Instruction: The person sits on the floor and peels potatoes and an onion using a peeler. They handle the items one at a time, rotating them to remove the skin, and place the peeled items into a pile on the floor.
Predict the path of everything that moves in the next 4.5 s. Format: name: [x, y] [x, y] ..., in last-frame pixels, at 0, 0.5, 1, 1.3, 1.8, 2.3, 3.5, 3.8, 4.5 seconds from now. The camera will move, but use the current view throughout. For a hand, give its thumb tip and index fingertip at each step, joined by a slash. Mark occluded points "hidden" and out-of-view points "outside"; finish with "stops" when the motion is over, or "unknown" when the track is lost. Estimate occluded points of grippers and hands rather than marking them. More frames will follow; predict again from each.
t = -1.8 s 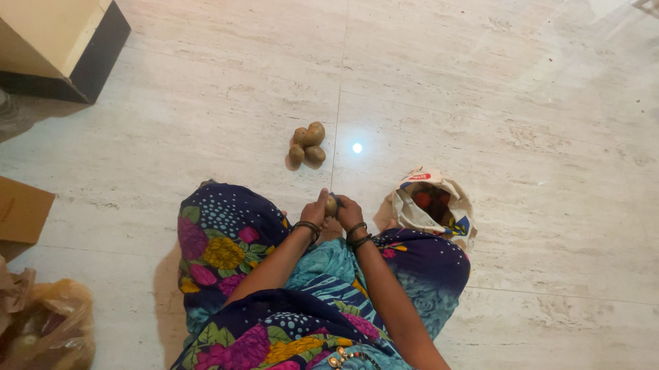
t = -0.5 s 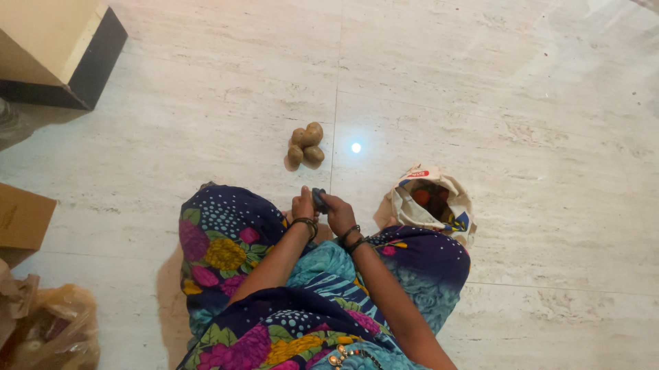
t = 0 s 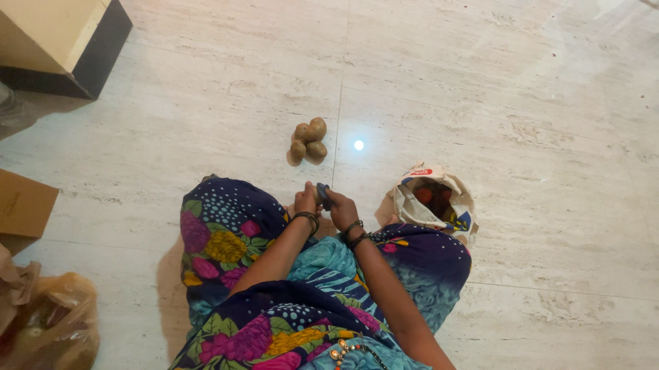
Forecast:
brown potato: hidden hidden hidden hidden [319, 204] [314, 195] [328, 199] [330, 201] [333, 207]
small dark blue scrubbing cloth: [323, 194] [323, 194] [321, 193] [319, 197] [321, 196] [321, 196] [336, 187] [327, 193] [335, 194]
left hand: [308, 181]/[316, 195] [311, 181]/[320, 194] [309, 186]/[319, 195] [309, 186]/[317, 189] [312, 190]/[316, 189] [316, 186]/[315, 182] [325, 192]/[326, 186] [314, 185]/[322, 188] [324, 190]/[330, 204]
right hand: [331, 201]/[326, 191] [329, 202]/[324, 192] [330, 201]/[324, 192] [331, 204]/[324, 195] [333, 202]/[325, 194] [333, 201]/[326, 193] [345, 197]/[340, 185] [338, 201]/[331, 192] [341, 200]/[336, 191]

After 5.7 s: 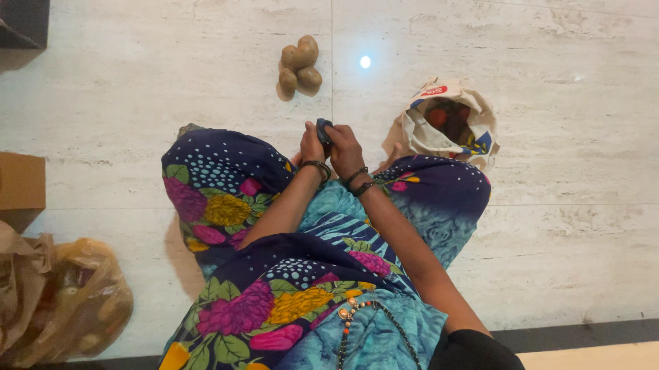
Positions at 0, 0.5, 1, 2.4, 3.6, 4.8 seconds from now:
brown potato: hidden [336, 138] [327, 113] [334, 76] stops
small dark blue scrubbing cloth: [324, 132] [340, 126] [347, 117] hidden [368, 133] [331, 138]
red onion: hidden hidden hidden hidden [344, 152] [320, 149]
left hand: [309, 122]/[323, 128] [328, 123]/[337, 136] [336, 115]/[323, 102] [355, 199]/[359, 185] [338, 142]/[344, 140] [313, 132]/[322, 138]
right hand: [338, 143]/[330, 128] [349, 135]/[344, 122] [353, 126]/[351, 111] [431, 108]/[437, 97] [363, 137]/[368, 137] [333, 148]/[329, 135]

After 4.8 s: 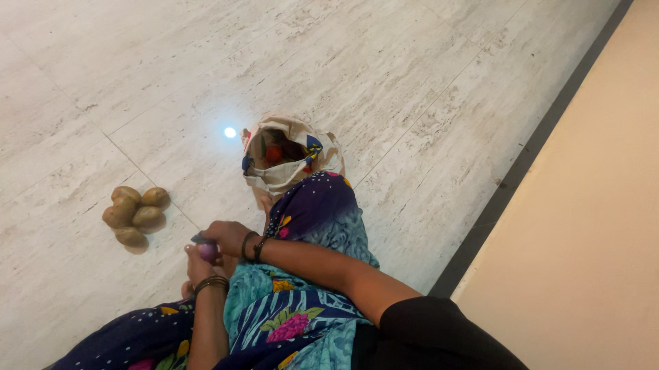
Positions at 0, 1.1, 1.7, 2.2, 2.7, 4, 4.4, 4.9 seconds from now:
small dark blue scrubbing cloth: [202, 239] [211, 228] [205, 241] [204, 237] [207, 234] stops
red onion: [207, 251] [216, 242] [214, 247] [215, 244] stops
left hand: [186, 246]/[201, 242] [201, 237]/[208, 233] [184, 240]/[209, 237] [188, 240]/[210, 231] [194, 236]/[213, 233] [205, 233]/[211, 231] [194, 237]/[212, 232] [195, 234]/[211, 234]
right hand: [211, 245]/[198, 238] [212, 229]/[208, 226] [219, 236]/[205, 236] [221, 242]/[203, 235] [219, 239]/[206, 230] [219, 228]/[207, 225] stops

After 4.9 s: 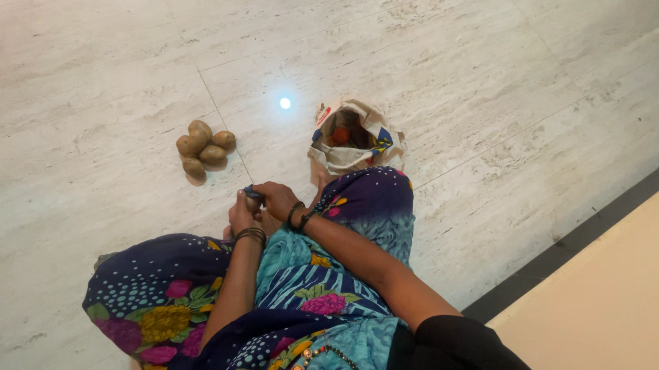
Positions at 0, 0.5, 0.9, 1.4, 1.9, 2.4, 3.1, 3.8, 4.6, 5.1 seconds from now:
small dark blue scrubbing cloth: [252, 192] [253, 190] [246, 187] [252, 186] [265, 170] [264, 192] [257, 191] [247, 191] [252, 194] [255, 194]
red onion: [252, 203] [254, 203] [249, 202] [248, 202] [261, 207] [262, 214] [255, 209] [247, 203] stops
left hand: [238, 192]/[251, 197] [235, 194]/[250, 196] [231, 197]/[249, 192] [226, 194]/[246, 191] [250, 189]/[254, 190] [261, 195]/[264, 194] [259, 195]/[260, 191] [242, 196]/[244, 191] [234, 194]/[247, 194] [235, 193]/[244, 191]
right hand: [264, 195]/[253, 188] [262, 196]/[253, 188] [252, 194]/[246, 186] [259, 189]/[252, 182] [267, 167]/[263, 165] [260, 180]/[264, 161] [258, 188]/[259, 162] [250, 192]/[243, 183] [257, 193]/[246, 184] [256, 198]/[247, 186]

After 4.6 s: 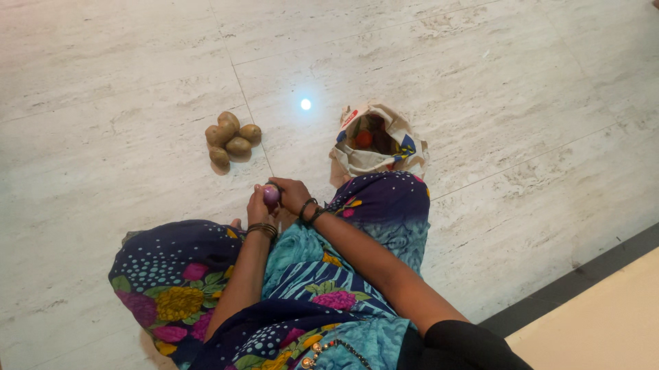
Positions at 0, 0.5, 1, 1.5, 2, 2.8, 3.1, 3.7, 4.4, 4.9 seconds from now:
left hand: [257, 185]/[268, 188] [257, 185]/[266, 184] [266, 189]/[256, 183] [266, 184]/[267, 186] [263, 185]/[268, 185] [249, 185]/[259, 185] [260, 183]/[267, 185] [256, 185]/[252, 186] [281, 193]/[263, 182] [278, 194]/[262, 185]

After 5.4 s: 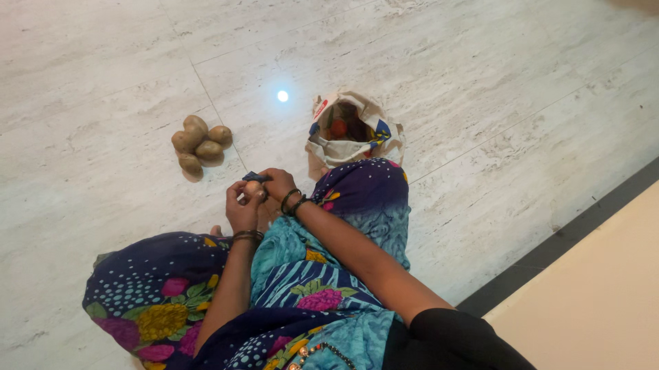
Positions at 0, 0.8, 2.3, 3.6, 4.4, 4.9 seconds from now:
small dark blue scrubbing cloth: [255, 179] [244, 189] [240, 190] [248, 199] [244, 199] [247, 186]
red onion: [253, 190] [247, 198] hidden hidden [239, 201] [247, 196]
left hand: [260, 195]/[245, 185] [230, 188]/[247, 194] [224, 189]/[247, 186] [240, 193]/[263, 197] [220, 199]/[240, 190] [228, 185]/[254, 192]
right hand: [263, 182]/[259, 176] [256, 188]/[246, 184] [249, 196]/[242, 189] [252, 200]/[247, 195] [257, 202]/[246, 195] [258, 186]/[246, 178]

